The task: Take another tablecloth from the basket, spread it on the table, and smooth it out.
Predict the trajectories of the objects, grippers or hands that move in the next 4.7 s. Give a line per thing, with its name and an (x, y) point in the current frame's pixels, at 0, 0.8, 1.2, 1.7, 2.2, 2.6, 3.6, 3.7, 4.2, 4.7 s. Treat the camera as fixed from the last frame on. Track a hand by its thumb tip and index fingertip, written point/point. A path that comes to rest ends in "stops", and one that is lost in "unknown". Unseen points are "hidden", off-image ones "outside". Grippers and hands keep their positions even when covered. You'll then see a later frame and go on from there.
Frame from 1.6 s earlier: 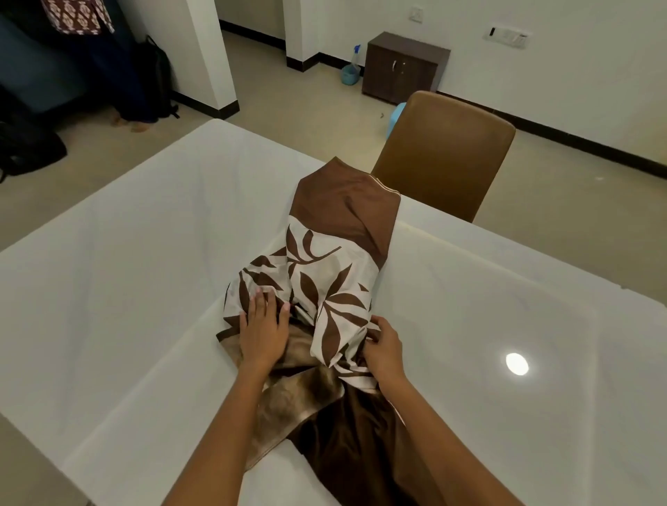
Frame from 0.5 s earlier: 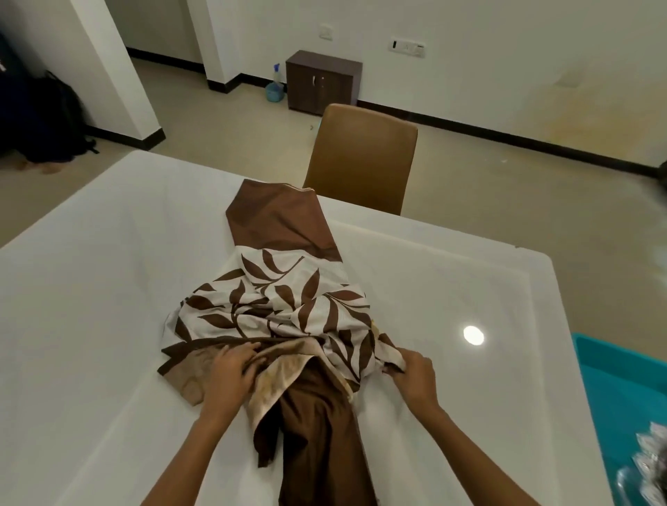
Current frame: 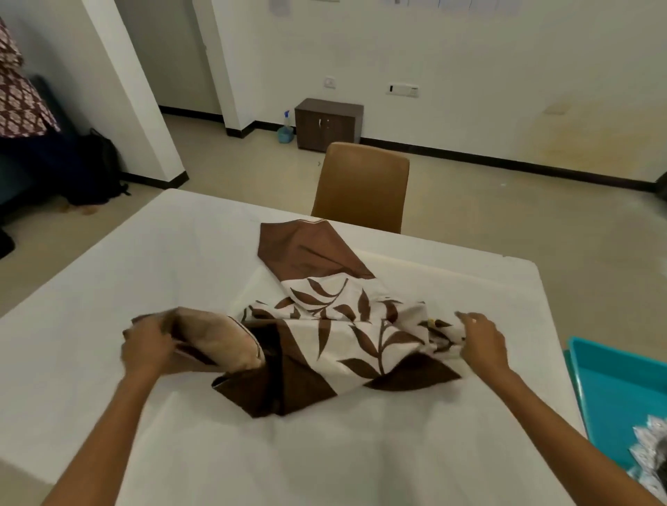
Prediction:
brown and white leaf-patterned tablecloth: (323, 334) (327, 345) (332, 332) (331, 332) (330, 335) (333, 336) (339, 343) (337, 341) (332, 341) (341, 339)
left hand: (166, 332)/(159, 326) (330, 432)/(330, 404) (310, 329)/(312, 332) (310, 311)/(318, 321) (342, 362)/(330, 320) (319, 309)/(319, 305) (332, 316)/(335, 311) (332, 309)/(337, 305) (333, 353)/(329, 366) (321, 327)/(303, 313)
right hand: (469, 344)/(457, 315) (391, 413)/(391, 394) (347, 383)/(359, 344) (327, 358)/(331, 353) (361, 326)/(361, 323) (379, 289)/(380, 289) (353, 318)/(360, 296) (341, 342)/(349, 317) (382, 299)/(375, 306) (412, 367)/(436, 341)

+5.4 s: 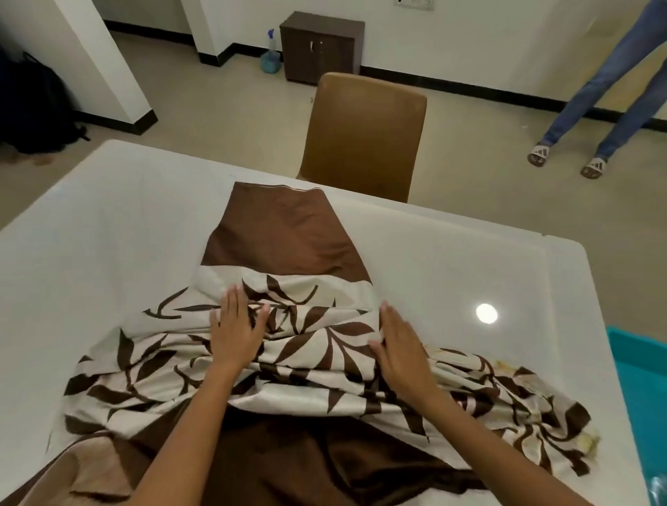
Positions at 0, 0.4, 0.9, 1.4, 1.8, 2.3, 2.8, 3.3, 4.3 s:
brown and white leaf-patterned tablecloth: (302, 365) (307, 367) (302, 375) (313, 381) (338, 371) (347, 345) (329, 347) (320, 405) (371, 491)
left hand: (265, 304)/(235, 284) (190, 293)/(154, 291) (294, 268)/(263, 252) (274, 294)/(243, 282) (288, 270)/(264, 255) (357, 272)/(332, 253) (402, 399)/(384, 355) outside outside
right hand: (371, 338)/(382, 306) (443, 335)/(455, 309) (354, 342)/(352, 324) (387, 306)/(387, 306) (428, 293)/(426, 278) (408, 253)/(423, 238) (440, 416)/(462, 383) outside outside

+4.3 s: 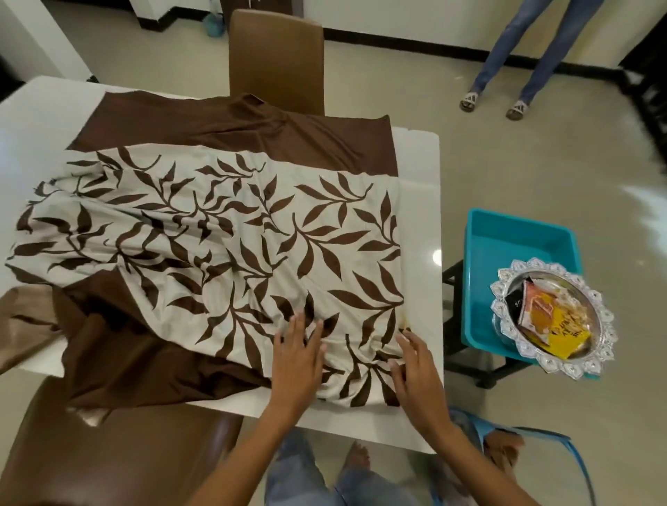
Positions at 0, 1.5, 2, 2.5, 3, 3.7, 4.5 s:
brown and white leaf-patterned tablecloth: (224, 256) (214, 242) (224, 246) (246, 256) (247, 260) (193, 251) (178, 233)
left hand: (323, 344)/(323, 322) (304, 279)/(307, 284) (312, 318)/(304, 300) (304, 334)/(291, 304) (216, 356)/(205, 339) (48, 322)/(19, 324) outside
right hand: (393, 359)/(397, 335) (372, 251)/(393, 235) (433, 329)/(442, 292) (388, 334)/(397, 308) (280, 355)/(287, 328) (127, 314)/(153, 279) (199, 264)/(209, 255)

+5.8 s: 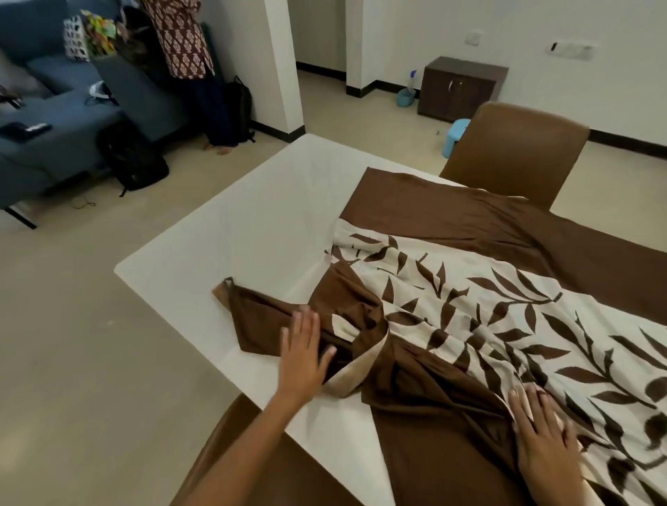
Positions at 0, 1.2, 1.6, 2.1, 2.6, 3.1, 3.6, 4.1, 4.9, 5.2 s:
brown and white leaf-patterned tablecloth: (479, 334) (429, 314) (425, 324) (458, 347) (489, 376) (532, 403) outside (584, 442) (518, 374) (546, 363)
left hand: (330, 339)/(310, 312) (279, 285)/(255, 273) (355, 342)/(325, 321) (451, 423)/(420, 377) outside/(516, 478) outside outside outside outside/(654, 368) outside
right hand: (520, 417)/(513, 383) (518, 480)/(507, 433) outside/(468, 447) outside outside outside outside outside outside outside

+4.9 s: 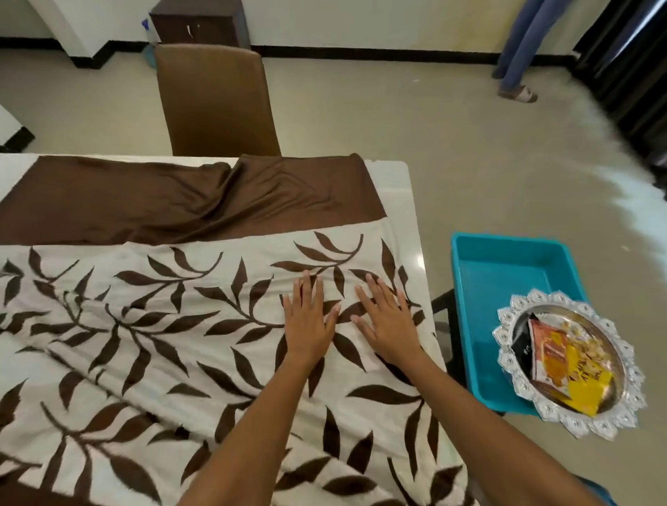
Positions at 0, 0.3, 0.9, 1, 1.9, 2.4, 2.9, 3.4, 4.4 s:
brown and white leaf-patterned tablecloth: (188, 355) (230, 338) (239, 317) (241, 310) (265, 282) (231, 308) (213, 338) (191, 340) (215, 308)
left hand: (337, 301)/(317, 275) (378, 270)/(365, 246) (381, 254)/(366, 232) (375, 245)/(356, 223) (325, 162)/(313, 149) (345, 344)/(331, 318) (335, 469)/(317, 423) outside/(301, 487) unknown
right hand: (353, 314)/(358, 284) (393, 281)/(402, 257) (360, 199)/(364, 184) (361, 189)/(367, 177) (370, 174)/(381, 160) (362, 196)/(376, 177) (376, 426)/(383, 387) outside/(397, 463) outside

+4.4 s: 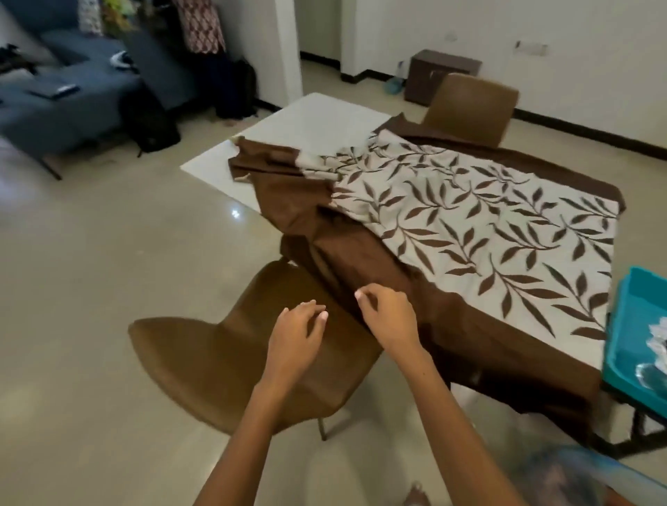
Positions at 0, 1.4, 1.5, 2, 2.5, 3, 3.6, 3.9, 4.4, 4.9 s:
brown and white leaf-patterned tablecloth: (438, 224) (438, 224) (438, 224) (438, 224) (364, 189) (363, 196) (370, 201) (370, 201) (372, 201) (365, 173)
left hand: (321, 310)/(324, 302) (150, 146)/(164, 144) (161, 140)/(175, 138) (211, 117)/(229, 125) (229, 120)/(246, 137) (232, 108)/(254, 135) (275, 121)/(287, 126) (319, 98)/(339, 120) (362, 132)/(367, 136) (333, 104)/(335, 117)
right hand: (360, 290)/(357, 289) (174, 146)/(180, 153) (185, 143)/(190, 151) (242, 141)/(250, 145) (239, 148)/(250, 154) (218, 158)/(229, 151) (265, 141)/(269, 136) (313, 144)/(320, 144) (336, 153)/(340, 150) (321, 125)/(323, 141)

